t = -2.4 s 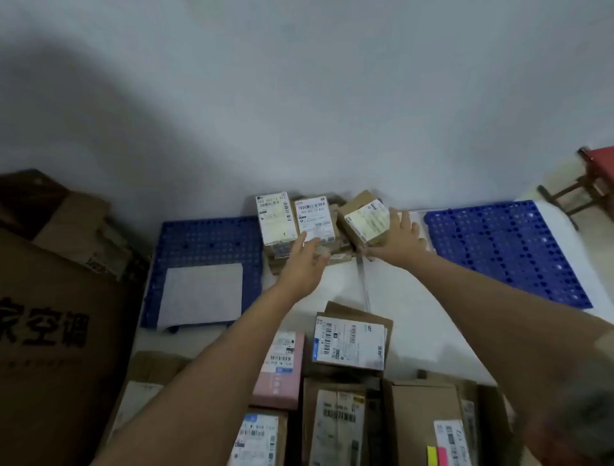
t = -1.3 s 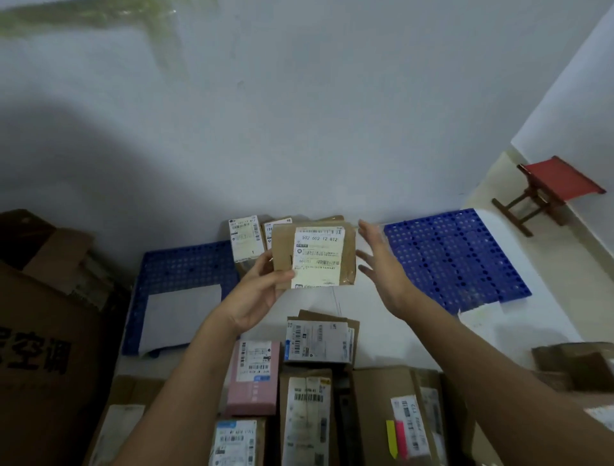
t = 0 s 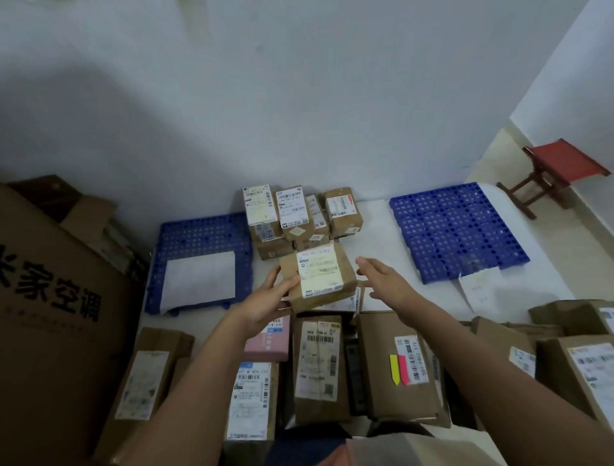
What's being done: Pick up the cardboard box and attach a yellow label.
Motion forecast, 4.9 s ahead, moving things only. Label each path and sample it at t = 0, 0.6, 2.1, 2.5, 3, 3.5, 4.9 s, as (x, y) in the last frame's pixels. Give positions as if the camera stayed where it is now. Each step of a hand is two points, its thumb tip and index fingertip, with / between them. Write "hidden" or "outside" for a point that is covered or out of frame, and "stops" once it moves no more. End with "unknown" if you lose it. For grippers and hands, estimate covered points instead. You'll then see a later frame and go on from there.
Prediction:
small cardboard box with pale shipping label: (319, 275) (331, 271) stops
pad of yellow and pink sticky labels: (399, 369) (399, 369) (404, 346) (388, 279) (368, 272) (361, 267) (367, 265)
left hand: (301, 278)/(289, 262) (302, 264)/(289, 248) (402, 351)/(401, 331) (389, 286)/(379, 282) (357, 274)/(361, 279) (346, 259)/(348, 269) (318, 274)/(322, 269)
right hand: (359, 257)/(354, 260) (362, 253)/(363, 260) (410, 301)/(402, 303) (392, 269)/(387, 270) (366, 260)/(363, 259) (361, 256)/(359, 257) (367, 255)/(362, 254)

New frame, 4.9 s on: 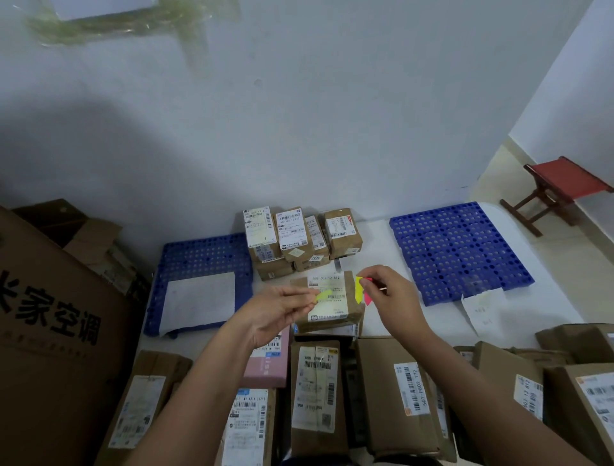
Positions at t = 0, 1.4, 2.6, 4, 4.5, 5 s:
small cardboard box with pale shipping label: (326, 299) (327, 297) (358, 243) (375, 227) stops
small cardboard box with red-logo shipping label: (342, 232) (342, 232) (342, 232) (341, 224) (369, 224) (362, 246)
pad of yellow and pink sticky labels: (363, 290) (352, 328) (393, 256) (402, 233) hidden hidden
yellow sticky label: (323, 295) (323, 305) (368, 238) (382, 225) stops
left hand: (313, 300)/(318, 294) (308, 297)/(302, 294) (356, 252)/(341, 253) (362, 244)/(346, 216) (366, 249)/(367, 211) (338, 246)/(332, 231)
right hand: (363, 280)/(357, 279) (344, 317)/(331, 300) (372, 247)/(388, 251) (398, 234)/(402, 229) (390, 205)/(391, 217) (394, 231)/(394, 232)

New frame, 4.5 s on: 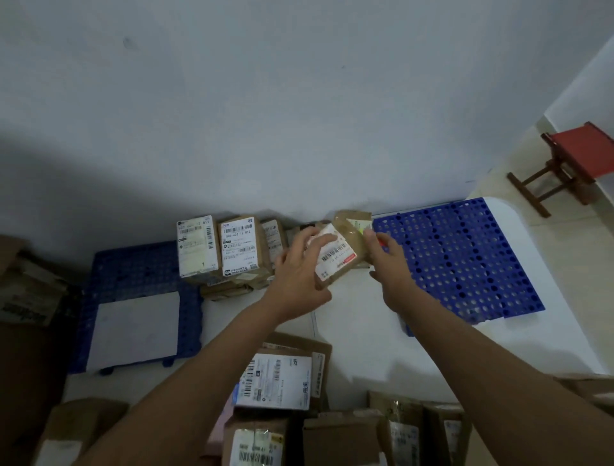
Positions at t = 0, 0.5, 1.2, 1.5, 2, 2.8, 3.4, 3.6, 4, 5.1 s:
small cardboard box with red-logo shipping label: (335, 253) (304, 324) (255, 353) (259, 373) (234, 393) (192, 462) stops
pad of yellow and pink sticky labels: hidden hidden (332, 290) (335, 285) (331, 291) (285, 356) (272, 362) (271, 363) (268, 366) (280, 353)
left hand: (328, 291)/(332, 236) (275, 316)/(273, 281) (251, 330)/(246, 297) (241, 356)/(244, 333) (222, 355)/(221, 353) (218, 361)/(217, 362) (266, 367)/(260, 365) (262, 360)/(261, 362) (262, 353)/(254, 360) (227, 347)/(232, 347)
right hand: (363, 228)/(369, 234) (361, 285)/(364, 277) (328, 301)/(338, 281) (334, 297)/(349, 276) (332, 301)/(344, 282) (294, 352)/(289, 345) (276, 347)/(272, 343) (276, 345)/(272, 343) (274, 347)/(271, 344) (282, 349)/(277, 329)

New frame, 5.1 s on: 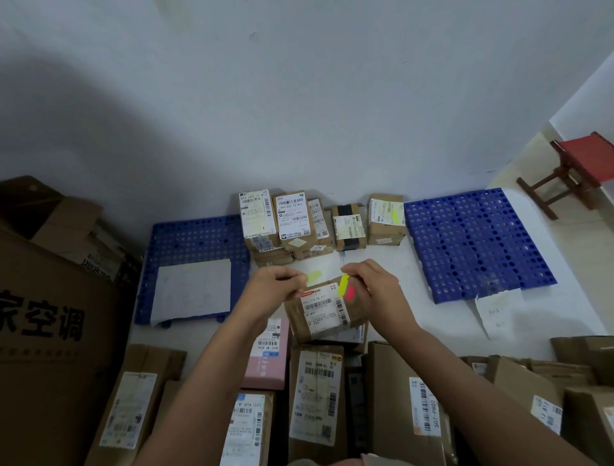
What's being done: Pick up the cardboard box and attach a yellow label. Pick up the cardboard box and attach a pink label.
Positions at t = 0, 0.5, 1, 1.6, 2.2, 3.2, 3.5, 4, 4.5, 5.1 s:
small cardboard box with red-logo shipping label: (327, 307) (327, 307) (327, 307) (326, 310) (332, 234) (398, 197) (399, 197) (399, 203) stops
small cardboard box with black tape: (348, 227) (348, 227) (348, 227) (348, 227) (348, 227) (353, 215) (353, 217) (371, 226) (352, 261) (328, 255)
pad of yellow and pink sticky labels: (346, 287) (354, 315) (348, 329) (367, 310) (379, 277) hidden hidden hidden hidden hidden
yellow sticky label: (313, 277) (324, 312) (322, 315) (319, 319) (338, 238) (406, 203) stops
left hand: (306, 279)/(308, 280) (317, 310)/(315, 314) (315, 313)/(311, 321) (294, 295)/(287, 289) (327, 258)/(312, 251) (371, 237)/(352, 211) (373, 239)/(355, 214) (378, 241)/(363, 211) (339, 236)/(327, 205) (307, 272)/(307, 260)
right hand: (349, 283)/(343, 269) (356, 298)/(336, 299) (341, 319)/(325, 312) (366, 288)/(359, 292) (369, 254)/(363, 264) (414, 213)/(420, 217) (412, 214)/(414, 218) (421, 213)/(427, 218) (369, 252)/(358, 256) (412, 265)/(407, 263)

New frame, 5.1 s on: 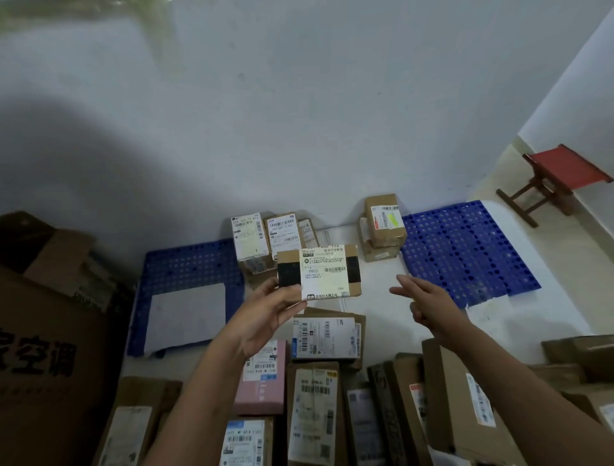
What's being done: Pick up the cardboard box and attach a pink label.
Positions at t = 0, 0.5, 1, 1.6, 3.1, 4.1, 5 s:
small cardboard box with black tape: (319, 272) (335, 272) (331, 271) (311, 309) (326, 326) stops
pad of yellow and pink sticky labels: hidden hidden hidden hidden (329, 304) (342, 302) (343, 297)
left hand: (301, 290)/(300, 279) (316, 293)/(312, 280) (314, 304)/(307, 275) (288, 310)/(292, 321) (327, 304)/(323, 303) (336, 308)/(340, 298) (334, 301)/(337, 296)
right hand: (401, 277)/(397, 276) (373, 266)/(362, 264) (368, 272)/(361, 257) (385, 282)/(374, 285) (336, 304)/(330, 287) (342, 293)/(334, 296) (343, 289)/(332, 293)

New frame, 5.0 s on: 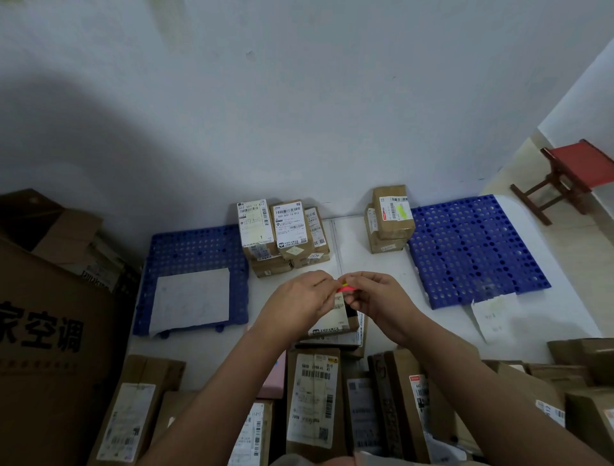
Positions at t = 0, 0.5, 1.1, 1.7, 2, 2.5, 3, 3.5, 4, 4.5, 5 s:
small cardboard box with black tape: (329, 318) (329, 318) (329, 318) (329, 318) (329, 318) (329, 318) (329, 318) (329, 318) (329, 318) (337, 278) (404, 182)
pad of yellow and pink sticky labels: (346, 288) (336, 274) (337, 279) (341, 281) (343, 284) (354, 277) (357, 305) (341, 316) (359, 294) (371, 268) (412, 231)
pink sticky label: hidden hidden hidden (336, 269) (340, 270) (334, 272) (320, 312) (321, 318) (316, 319) (327, 293) (379, 205)
left hand: (337, 291)/(340, 287) (331, 268)/(326, 278) (333, 273)/(334, 276) (331, 274)/(335, 264) (332, 274)/(338, 265) (325, 268)/(325, 268) (316, 316)/(315, 315) (317, 319)/(317, 318) (281, 301)/(270, 293) (309, 281)/(303, 276) (373, 224)/(362, 229)
right hand: (347, 279)/(336, 284) (337, 283)/(333, 279) (338, 279)/(333, 281) (335, 277)/(331, 281) (338, 274)/(333, 280) (350, 269)/(347, 275) (352, 298)/(347, 304) (333, 308)/(329, 312) (353, 288)/(346, 293) (366, 260)/(359, 263) (412, 223)/(404, 223)

